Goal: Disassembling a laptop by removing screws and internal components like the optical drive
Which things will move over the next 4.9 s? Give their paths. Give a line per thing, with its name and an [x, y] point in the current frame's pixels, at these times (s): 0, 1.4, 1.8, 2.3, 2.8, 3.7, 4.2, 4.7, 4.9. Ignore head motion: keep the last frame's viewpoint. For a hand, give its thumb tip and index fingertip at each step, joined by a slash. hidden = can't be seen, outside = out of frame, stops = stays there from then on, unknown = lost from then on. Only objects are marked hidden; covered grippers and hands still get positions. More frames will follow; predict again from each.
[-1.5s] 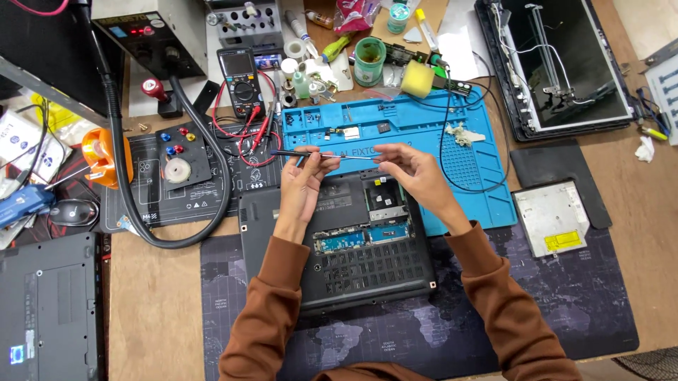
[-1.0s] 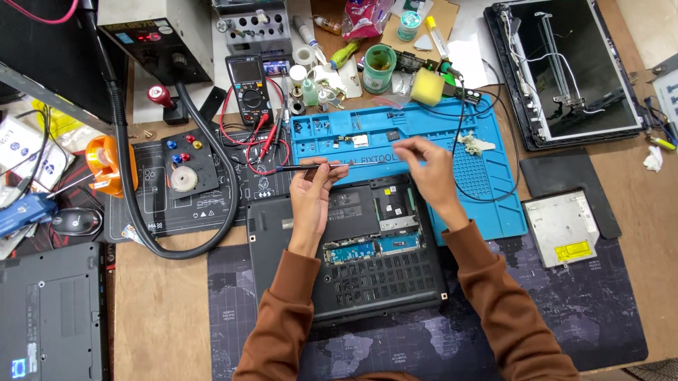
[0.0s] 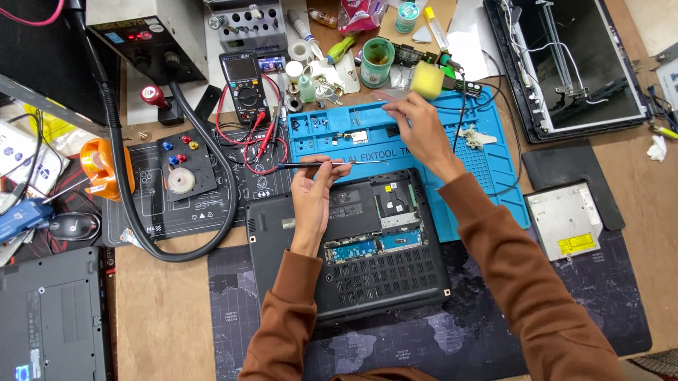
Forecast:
black laptop with exposed circuit board: [347, 248] [348, 250] [348, 254] [366, 220] [355, 195] [368, 225] [372, 231] [372, 235] [368, 242]
black precision screwdriver with blue cap: [322, 164] [323, 171] [289, 176] [312, 112] [388, 100] [457, 113] [410, 146] [414, 143] [353, 198]
left hand: [327, 161]/[327, 159] [263, 285]/[244, 265] [248, 275]/[240, 255] [296, 307]/[272, 255] [249, 215]/[245, 205] [233, 207]/[279, 197] [280, 193]/[277, 188] [282, 197]/[269, 175] [277, 215]/[271, 190]
right hand: [389, 110]/[384, 111] [347, 185]/[351, 194] [320, 184]/[324, 188] [341, 136]/[340, 129] [386, 112]/[390, 117] [459, 156]/[453, 159] [427, 181]/[422, 186] [406, 191]/[395, 182] [328, 240]/[326, 229]

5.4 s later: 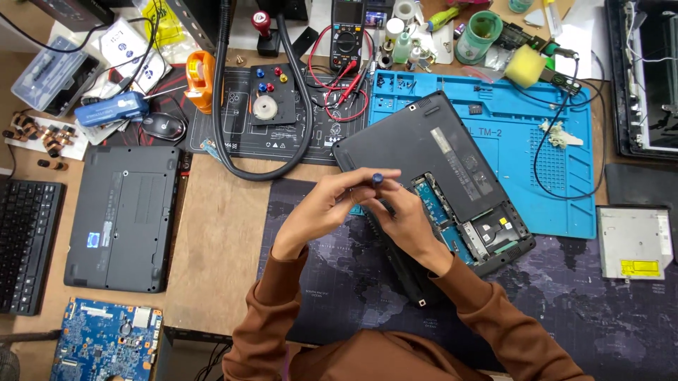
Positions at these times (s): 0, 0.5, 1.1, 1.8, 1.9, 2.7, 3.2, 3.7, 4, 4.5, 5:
black precision screwdriver with blue cap: [376, 182] [364, 182] [368, 179] [372, 187] [372, 187] [377, 184] [368, 179] [326, 171] [322, 167] [345, 164] [354, 168]
left hand: [376, 189]/[398, 173] [365, 192]/[377, 191] [383, 195]/[361, 193] [380, 195]/[361, 192] [381, 201]/[370, 178] [372, 207]/[377, 201] [379, 208]/[383, 184] [347, 179]/[343, 170] [341, 166]/[331, 162] [354, 162]/[345, 159] [363, 164]/[357, 161]
right hand: [363, 200]/[365, 193] [361, 205]/[369, 166] [358, 203]/[359, 177] [356, 200]/[356, 192] [358, 196]/[357, 187] [373, 191]/[361, 172] [368, 186]/[358, 165] [376, 174]/[368, 153] [381, 202]/[374, 178] [409, 186]/[405, 183] [491, 110]/[491, 109]

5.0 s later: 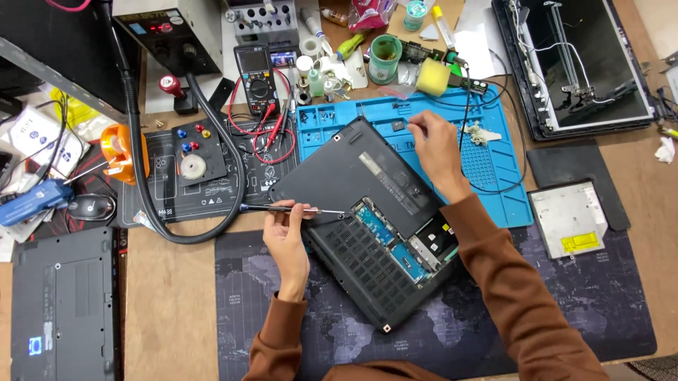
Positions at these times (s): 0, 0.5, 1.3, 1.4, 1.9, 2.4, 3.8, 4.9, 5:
black precision screwdriver with blue cap: [289, 210] [288, 210] [333, 87] [334, 86] [364, 81] [330, 100] [338, 94] [321, 91] [323, 94]
left hand: [297, 204]/[291, 202] [294, 206]/[289, 204] [346, 89]/[345, 89] [347, 88]/[346, 88] [365, 91]/[383, 78] [335, 110]/[349, 99] [336, 118]/[352, 108] [339, 111]/[322, 106] [348, 118]/[329, 97]
right hand: [409, 124]/[409, 123] [399, 102]/[390, 104] [413, 91]/[406, 88] [414, 92]/[408, 88] [415, 98]/[407, 93] [405, 108]/[398, 106] [330, 90]/[338, 80] [306, 105]/[316, 76] [314, 99]/[325, 82]

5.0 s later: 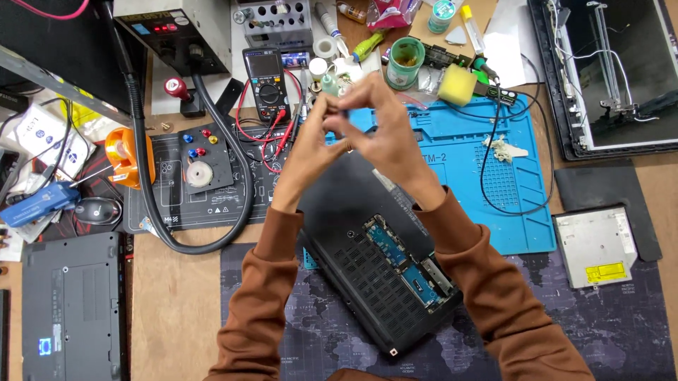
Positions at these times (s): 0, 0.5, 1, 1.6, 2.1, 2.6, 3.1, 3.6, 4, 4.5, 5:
black precision screwdriver with blue cap: [339, 112] [349, 113] [350, 113] [351, 119] [348, 119] [341, 119] [306, 129] [310, 133] [296, 131] [292, 131] [322, 137]
left hand: [365, 137]/[346, 113] [373, 141]/[363, 118] [369, 132]/[364, 111] [352, 137]/[357, 135] [351, 132]/[358, 126] [351, 132]/[356, 117] [316, 130]/[317, 124] [320, 135]/[322, 127] [311, 131]/[311, 125] [305, 132]/[306, 127] [333, 137]/[319, 129]
right hand: [330, 120]/[343, 103] [346, 114]/[363, 105] [348, 109]/[356, 99] [338, 123]/[352, 110] [345, 109]/[347, 97] [342, 122]/[339, 104] [384, 136]/[372, 127] [386, 149]/[374, 146] [388, 149]/[377, 145] [384, 151]/[375, 147] [371, 160]/[371, 145]

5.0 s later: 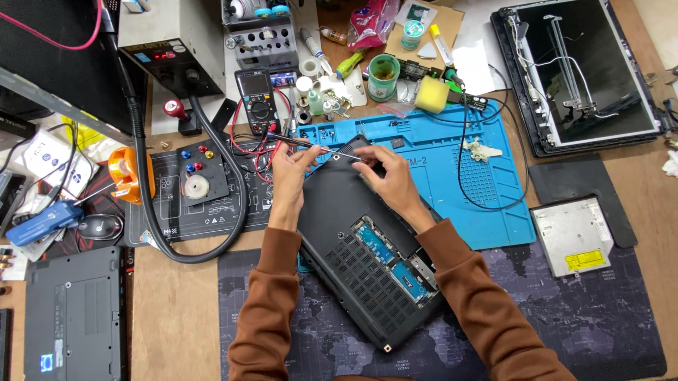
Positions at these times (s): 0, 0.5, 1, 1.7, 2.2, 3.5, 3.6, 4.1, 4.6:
black precision screwdriver with blue cap: [309, 146] [312, 146] [311, 147] [339, 165] [344, 167] [327, 172] [319, 180] [229, 205] [238, 201]
left hand: [319, 146]/[306, 140] [317, 143]/[312, 140] [316, 140]/[308, 144] [350, 160]/[339, 165] [349, 162]/[345, 166] [328, 173]/[329, 167] [321, 179]/[323, 174] [244, 206]/[245, 196] [249, 206]/[255, 199]
right hand: [354, 164]/[353, 151] [359, 160]/[359, 156] [362, 154]/[360, 153] [370, 166]/[372, 168] [397, 122]/[392, 130] [373, 170]/[369, 172] [368, 183]/[365, 185] [285, 211]/[276, 202] [228, 204]/[211, 189]

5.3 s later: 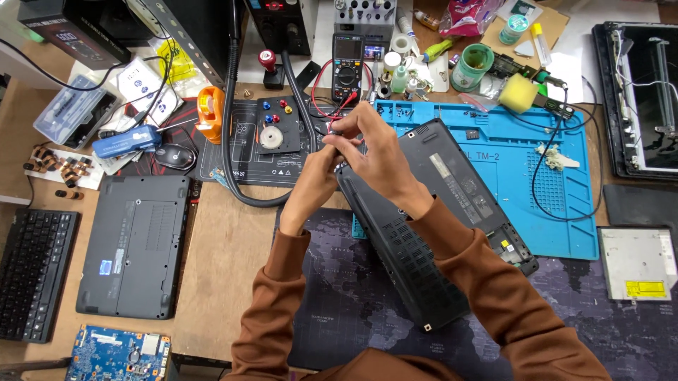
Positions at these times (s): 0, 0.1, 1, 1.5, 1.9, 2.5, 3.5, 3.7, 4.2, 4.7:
black precision screwdriver with blue cap: [333, 143] [334, 140] [327, 136] [333, 139] [335, 140] [324, 139] [329, 139] [326, 140] [326, 147] [323, 154]
left hand: [342, 158]/[358, 153] [340, 158]/[360, 152] [335, 158]/[347, 152] [350, 155]/[358, 154] [344, 155]/[361, 151] [339, 151]/[341, 150] [339, 151]/[332, 156] [346, 153]/[336, 149] [350, 155]/[334, 147] [347, 155]/[332, 145]
right hand: [328, 137]/[338, 127] [330, 136]/[342, 127] [329, 136]/[330, 129] [333, 138]/[336, 128] [333, 136]/[336, 130] [323, 140]/[320, 133] [323, 149]/[328, 134] [327, 140]/[334, 129] [327, 140]/[335, 130] [325, 145]/[333, 136]

